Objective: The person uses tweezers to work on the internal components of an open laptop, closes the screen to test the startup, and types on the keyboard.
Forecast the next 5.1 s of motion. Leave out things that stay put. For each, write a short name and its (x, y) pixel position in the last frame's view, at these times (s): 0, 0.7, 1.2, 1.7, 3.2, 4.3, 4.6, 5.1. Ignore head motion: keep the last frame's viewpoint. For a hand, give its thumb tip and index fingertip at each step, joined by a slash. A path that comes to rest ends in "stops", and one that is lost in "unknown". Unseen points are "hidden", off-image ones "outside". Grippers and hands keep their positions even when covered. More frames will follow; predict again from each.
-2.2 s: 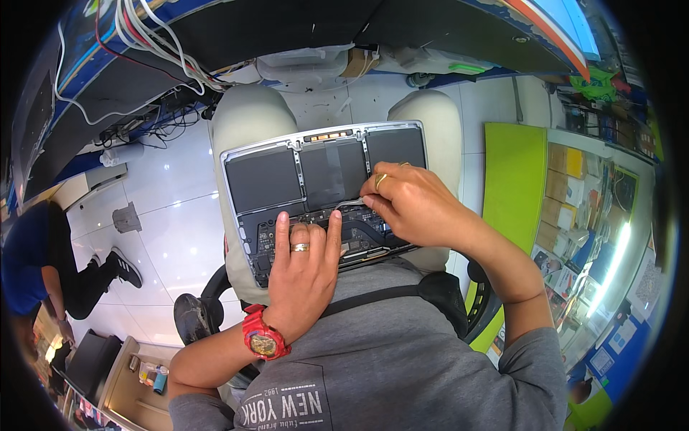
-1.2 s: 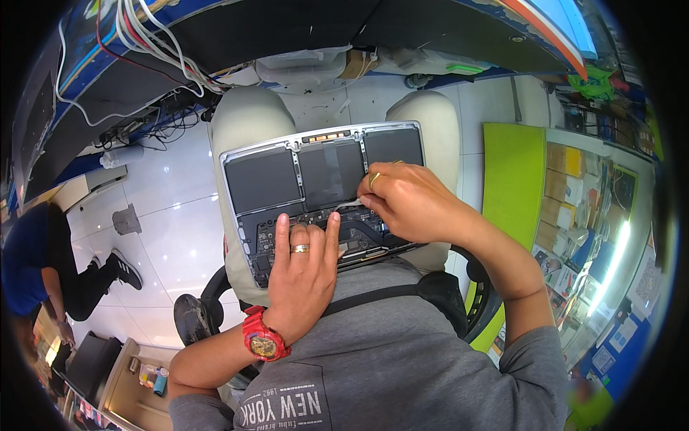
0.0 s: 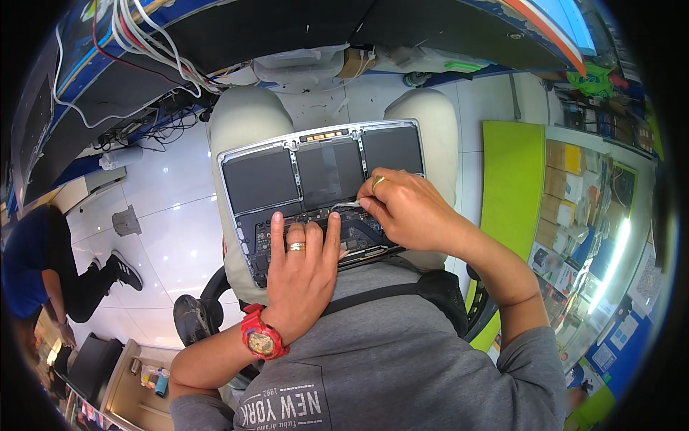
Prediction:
gray MacBook laptop: (323, 198) (323, 199) (322, 199) (322, 198) (329, 193) (335, 195) (374, 215) (416, 259)
metal tweezers: (349, 205) (348, 204) (347, 205) hidden (388, 183) outside stops
left hand: (340, 253)/(332, 216) (340, 252)/(331, 215) (339, 251)/(332, 215) (339, 254)/(333, 216) (329, 247)/(326, 213) (320, 128)/(303, 137) (361, 162)/(349, 154) (357, 241)/(375, 234)

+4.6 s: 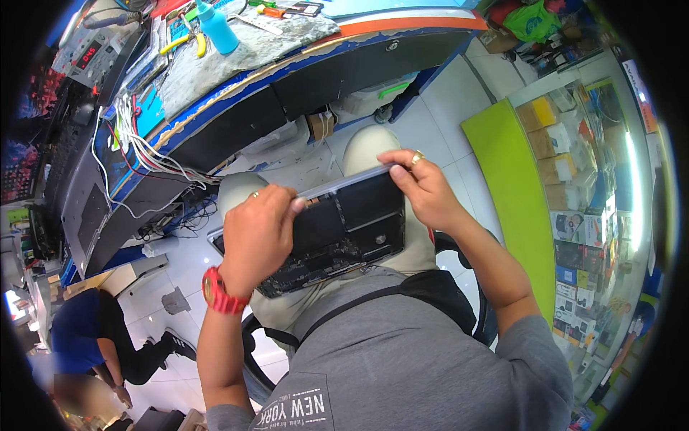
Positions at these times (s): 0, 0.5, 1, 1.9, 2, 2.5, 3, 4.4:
gray MacBook laptop: (321, 235) (343, 253) (343, 250) (339, 252) (337, 252) (335, 268) (339, 264) (334, 270)
left hand: (296, 203)/(290, 200) (299, 251)/(304, 242) (295, 243)/(299, 234) (299, 253)/(301, 247) (302, 264)/(306, 259) (337, 329)/(335, 325) (333, 333)/(317, 319) (250, 430)/(242, 422)
right hand: (392, 173)/(382, 168) (382, 217)/(381, 212) (349, 219)/(354, 213) (335, 217)/(335, 207) (328, 205)/(329, 198) (305, 170)/(316, 168) (409, 180)/(406, 175) (418, 269)/(408, 253)

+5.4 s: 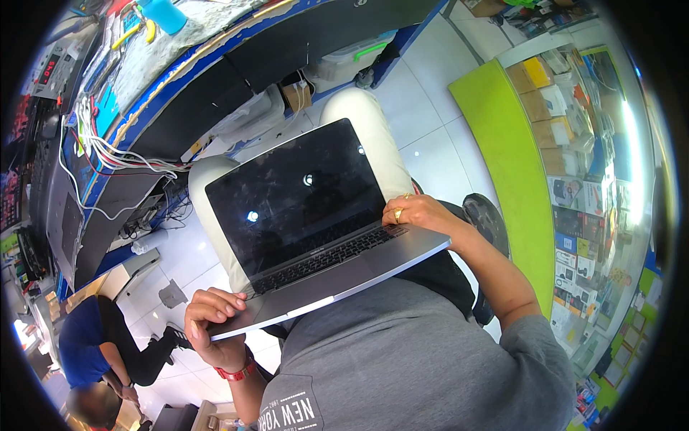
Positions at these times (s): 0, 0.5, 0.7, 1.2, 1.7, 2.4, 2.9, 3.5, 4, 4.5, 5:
gray MacBook laptop: (318, 248) (313, 230) (314, 225) (314, 227) (312, 233) (315, 236) (300, 242) (284, 239) (294, 236) stops
left hand: (191, 328)/(221, 319) (165, 284)/(206, 287) (175, 277)/(210, 282) (181, 294)/(228, 282) (190, 294)/(239, 287) (213, 321)/(252, 303) (217, 315)/(257, 302) (203, 286)/(224, 276) (71, 102)/(52, 104) (82, 73)/(66, 85) (179, 175)/(182, 171)
right hand: (405, 235)/(388, 225) (391, 231)/(385, 217) (399, 229)/(392, 215) (404, 181)/(396, 173) (386, 176)/(377, 156) (383, 177)/(376, 161) (422, 143)/(400, 144) (416, 239)/(407, 231) (409, 242)/(400, 235) (416, 248)/(408, 236) (418, 247)/(409, 235)

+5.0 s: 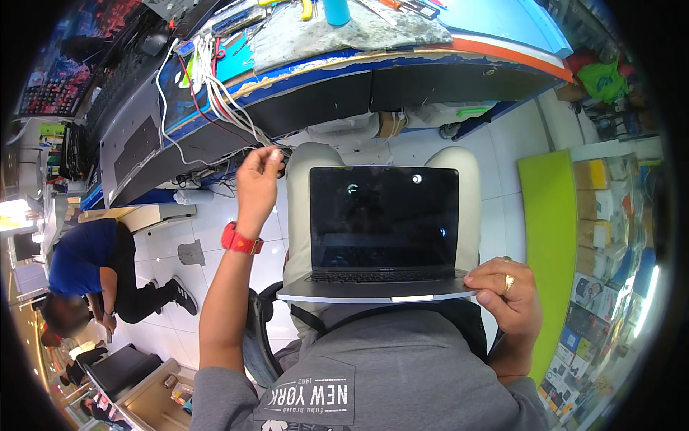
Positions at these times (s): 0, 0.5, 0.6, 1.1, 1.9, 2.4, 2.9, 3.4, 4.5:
gray MacBook laptop: (382, 254) (382, 256) (382, 255) (382, 254) (376, 252) (372, 247) (373, 240) (374, 240) (375, 248)
white charging cable: hidden (248, 118) (249, 120) (234, 146) (239, 199) (241, 244) (238, 245) (233, 247) (274, 140)
left hand: (276, 152)/(278, 149) (283, 145)/(276, 147) (282, 143)/(278, 147) (253, 161)/(257, 166) (248, 244)/(249, 247) (228, 300)/(231, 306) (228, 283)/(237, 280) (233, 248)/(245, 246) (287, 143)/(284, 149)
right hand: (475, 295)/(472, 284) (473, 301)/(470, 288) (473, 300)/(470, 287) (473, 299)/(470, 286) (477, 296)/(471, 284) (484, 295)/(473, 284) stops

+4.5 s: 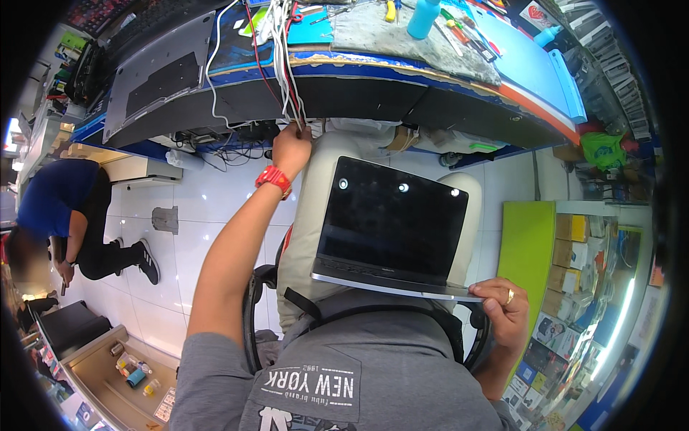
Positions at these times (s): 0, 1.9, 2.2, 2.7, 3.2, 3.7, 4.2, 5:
gray MacBook laptop: (388, 246) (430, 260) (437, 264) (443, 270) (442, 268) (443, 268) (443, 265) (423, 255)
white charging cable: (296, 121) hidden hidden (393, 149) (396, 144) (400, 143) (391, 147) (357, 240)
left hand: (309, 127)/(302, 133) (378, 147)/(374, 149) (393, 148)/(385, 144) (391, 140)/(384, 138) (394, 138)/(388, 139) (396, 137)/(387, 135) (390, 148)/(383, 147) (341, 238)/(346, 236)
right hand: (486, 302)/(476, 292) (485, 340)/(485, 324) (494, 341)/(491, 332) (497, 344)/(492, 337) (502, 342)/(494, 334) (504, 339)/(495, 334) (501, 340)/(494, 332) (506, 335)/(496, 326)

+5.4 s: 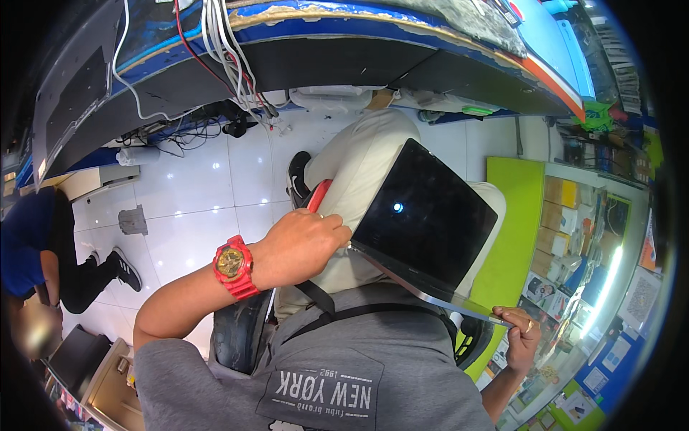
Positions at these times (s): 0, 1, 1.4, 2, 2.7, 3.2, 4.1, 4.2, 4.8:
gray MacBook laptop: (420, 239) (421, 244) (430, 259) (438, 259) (445, 257) (443, 256) (439, 255) (452, 260) (454, 259)
white charging cable: (346, 246) (346, 246) (318, 189) (325, 186) (334, 187) (330, 185) (324, 180) (317, 183) (318, 130)
left hand: (327, 244)/(333, 241) (330, 246)/(340, 244) (331, 253)/(348, 242) (320, 247)/(343, 234) (323, 241)/(345, 237) (325, 243)/(343, 235) (319, 240)/(333, 231) (309, 223)/(315, 214) (322, 124)/(321, 112)
right hand: (512, 328)/(502, 316) (507, 327)/(497, 315) (499, 332)/(493, 318) (497, 322)/(494, 311) (495, 322)/(493, 312) (494, 323)/(492, 313) (491, 324)/(490, 314) (491, 325)/(490, 314) (489, 332)/(488, 320)

